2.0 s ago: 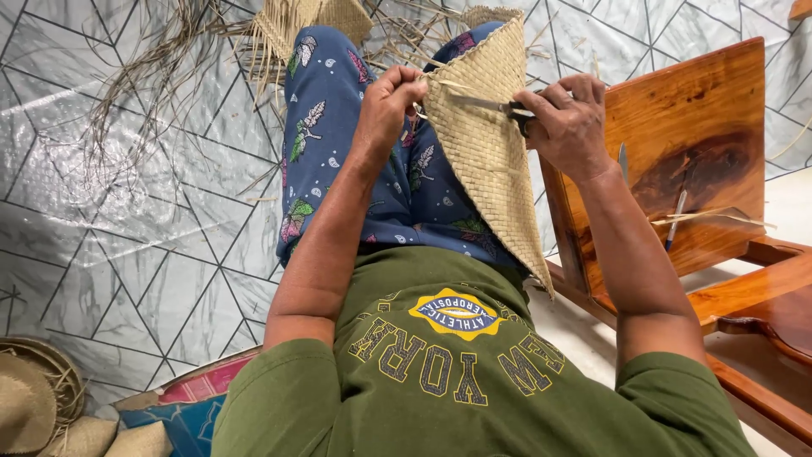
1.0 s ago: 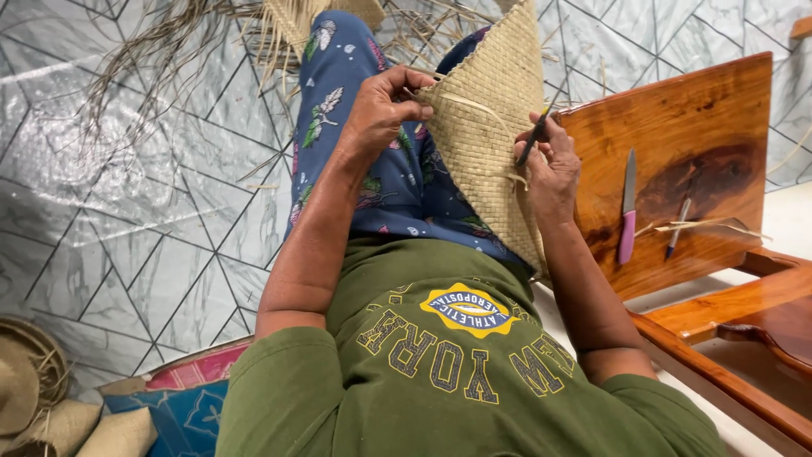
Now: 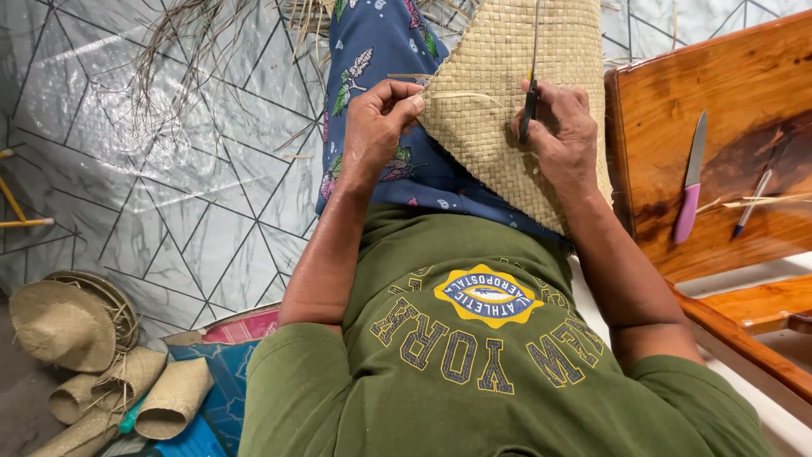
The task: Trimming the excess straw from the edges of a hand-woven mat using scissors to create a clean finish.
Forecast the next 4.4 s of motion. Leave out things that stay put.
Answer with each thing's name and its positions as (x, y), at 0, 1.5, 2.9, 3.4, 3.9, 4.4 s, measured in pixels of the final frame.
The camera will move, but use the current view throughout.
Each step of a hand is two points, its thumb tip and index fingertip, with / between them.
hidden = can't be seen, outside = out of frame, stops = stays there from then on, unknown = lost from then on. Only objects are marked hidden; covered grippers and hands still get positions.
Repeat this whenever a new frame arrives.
woven straw mat: (514, 95) (523, 98) (538, 100) (583, 94) (600, 97) (597, 98)
black and yellow scissors: (532, 86) (560, 111) (681, 174) (575, 185) (587, 184) (579, 181)
left hand: (419, 103)/(424, 97) (416, 103)/(425, 93) (447, 94)/(452, 92) (528, 107)/(529, 108) (561, 120)/(564, 119) (556, 124)/(556, 122)
right hand: (523, 123)/(528, 82) (533, 152)/(546, 117) (637, 175)/(656, 147) (578, 219)/(593, 189) (593, 223)/(612, 193) (591, 217)/(603, 194)

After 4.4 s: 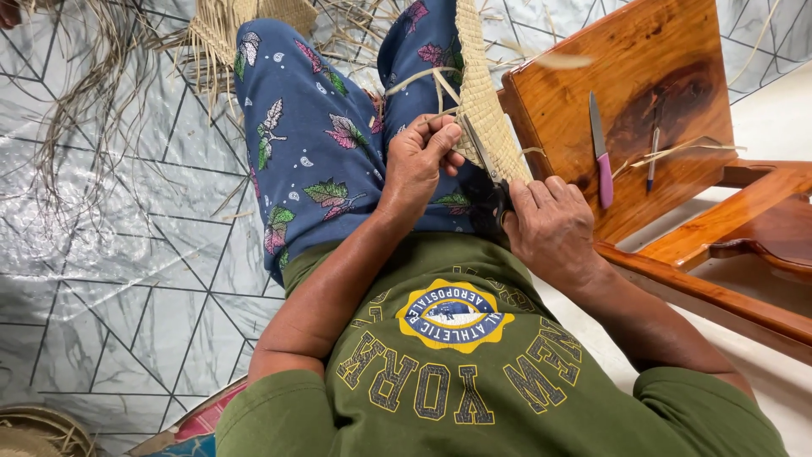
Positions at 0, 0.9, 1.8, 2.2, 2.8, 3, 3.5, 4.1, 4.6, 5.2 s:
woven straw mat: (483, 95) (396, 115) (415, 71) (400, 70) (400, 70) (401, 69) (400, 71) (365, 89) (387, 88) (404, 52)
black and yellow scissors: (491, 175) (469, 150) (531, 202) (499, 174) (483, 171) (480, 170) (480, 171) (549, 104) (447, 169) (507, 131)
left hand: (454, 128)/(456, 125) (310, 152)/(301, 150) (340, 120)/(341, 112) (433, 140)/(432, 146) (440, 131)/(438, 131) (441, 130)/(442, 144) (442, 129)/(435, 137) (259, 131)/(235, 125) (265, 126)/(193, 99) (306, 121)/(326, 98)
right hand: (511, 205)/(514, 182) (468, 184)/(463, 155) (524, 230)/(548, 184) (514, 213)/(526, 178) (490, 202)/(504, 176) (492, 203)/(500, 178) (492, 191)/(497, 178) (532, 143)/(525, 126) (452, 195)/(453, 163) (500, 159)/(500, 129)

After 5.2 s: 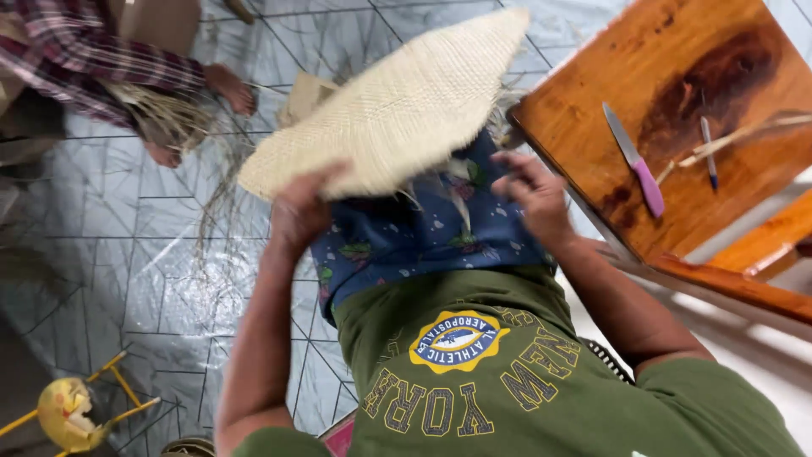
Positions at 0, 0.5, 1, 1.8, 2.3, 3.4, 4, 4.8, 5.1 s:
woven straw mat: (393, 112) (174, 19) (273, 129) (420, 180) (432, 162) (449, 115) (447, 120) (429, 113) (431, 113)
black and yellow scissors: (503, 156) (549, 114) (629, 92) (592, 121) (607, 74) (496, 135) (497, 205) (497, 177) (493, 171)
left hand: (324, 189)/(336, 166) outside (31, 23)/outside (285, 185)/(291, 184) (343, 295)/(349, 278) (437, 232)/(430, 221) (417, 221)/(412, 210) (379, 187)/(379, 171) (386, 188)/(383, 173)
right hand: (504, 183)/(496, 155) (539, 153)/(536, 133) (609, 122)/(593, 101) (570, 154)/(580, 134) (585, 107)/(596, 87) (485, 178)/(489, 151) (517, 220)/(506, 196) (530, 185)/(510, 161) (529, 177)/(506, 155)

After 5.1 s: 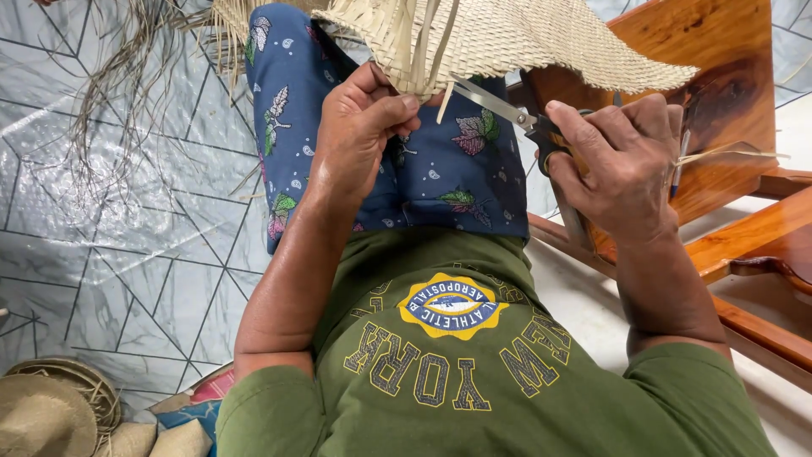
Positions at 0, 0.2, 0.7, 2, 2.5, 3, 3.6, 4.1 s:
woven straw mat: (495, 25) (495, 30) (491, 39) (491, 39) (491, 43) (491, 42) (503, 30) (491, 31)
black and yellow scissors: (528, 122) (525, 127) (519, 141) (524, 149) (515, 156) (518, 155) (524, 158) (597, 110)
left hand: (409, 107)/(410, 86) (412, 115)/(412, 99) (413, 132)/(418, 110) (427, 143)/(434, 119) (425, 147)/(418, 117) (429, 148)/(416, 123) (441, 149)/(431, 125) (436, 144)/(425, 127)
right hand: (561, 139)/(551, 106) (561, 136)/(548, 108) (553, 140)/(541, 121) (555, 147)/(542, 128) (544, 155)/(528, 138) (548, 150)/(535, 142) (554, 165)/(544, 139) (582, 176)/(557, 138)

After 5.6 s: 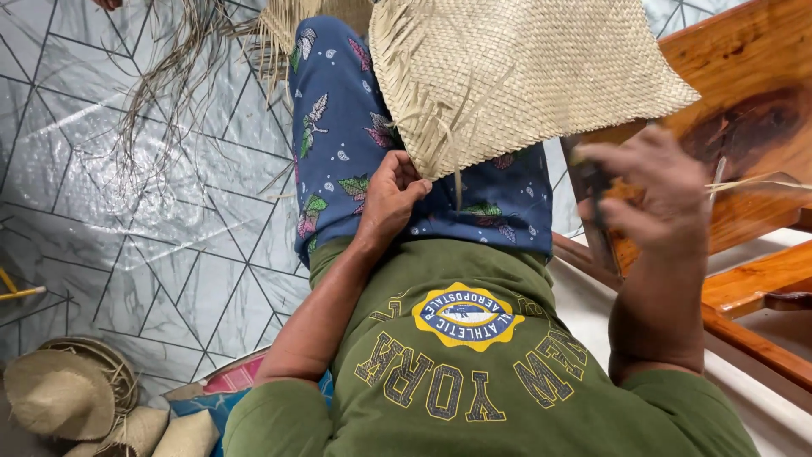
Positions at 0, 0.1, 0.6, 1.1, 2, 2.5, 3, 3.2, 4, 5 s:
woven straw mat: (514, 63) (516, 65) (546, 33) (558, 45) (542, 67) (507, 61) (504, 48) (506, 49) (506, 57) (507, 59)
black and yellow scissors: (591, 184) (529, 200) (527, 208) (497, 174) (781, 118) (559, 88) (527, 99) (531, 98) (537, 87) (544, 54)
left hand: (426, 186)/(421, 166) (427, 182)/(424, 160) (451, 168)/(440, 148) (481, 175)/(480, 153) (444, 182)/(444, 162) (385, 163)/(384, 161) (367, 151)/(368, 138) (365, 151)/(366, 137) (364, 151)/(365, 140) (368, 157)/(368, 148)
right hand: (583, 206)/(582, 153) (531, 241)/(530, 191) (535, 250)/(535, 209) (503, 220)/(507, 173) (706, 158)/(760, 125) (539, 131)/(543, 94) (495, 145)/(500, 108) (500, 139)/(501, 107) (505, 130)/(510, 105) (524, 92)/(532, 65)

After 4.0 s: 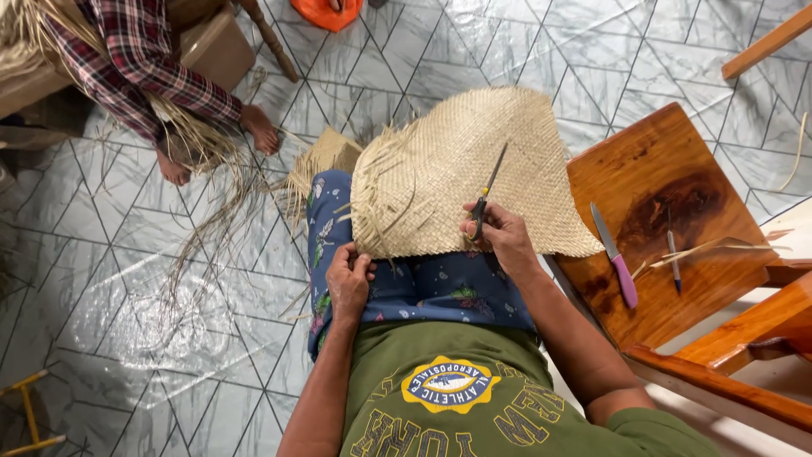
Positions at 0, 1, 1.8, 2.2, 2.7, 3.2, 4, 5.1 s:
black and yellow scissors: (485, 194) (484, 173) (489, 174) (477, 182) (480, 187) (482, 188) (481, 188) (475, 258)
left hand: (364, 256)/(364, 248) (367, 260)/(366, 253) (369, 261)/(369, 255) (368, 260)/(368, 253) (367, 255)/(367, 249) (369, 255)/(368, 247) (381, 253)/(372, 246) (406, 239)/(390, 216)
right hand: (467, 227)/(468, 209) (476, 199)/(478, 181) (482, 193)/(483, 187) (477, 206)/(483, 196) (481, 215)/(481, 200) (483, 213)/(482, 201) (481, 214)/(482, 200) (490, 282)/(479, 250)

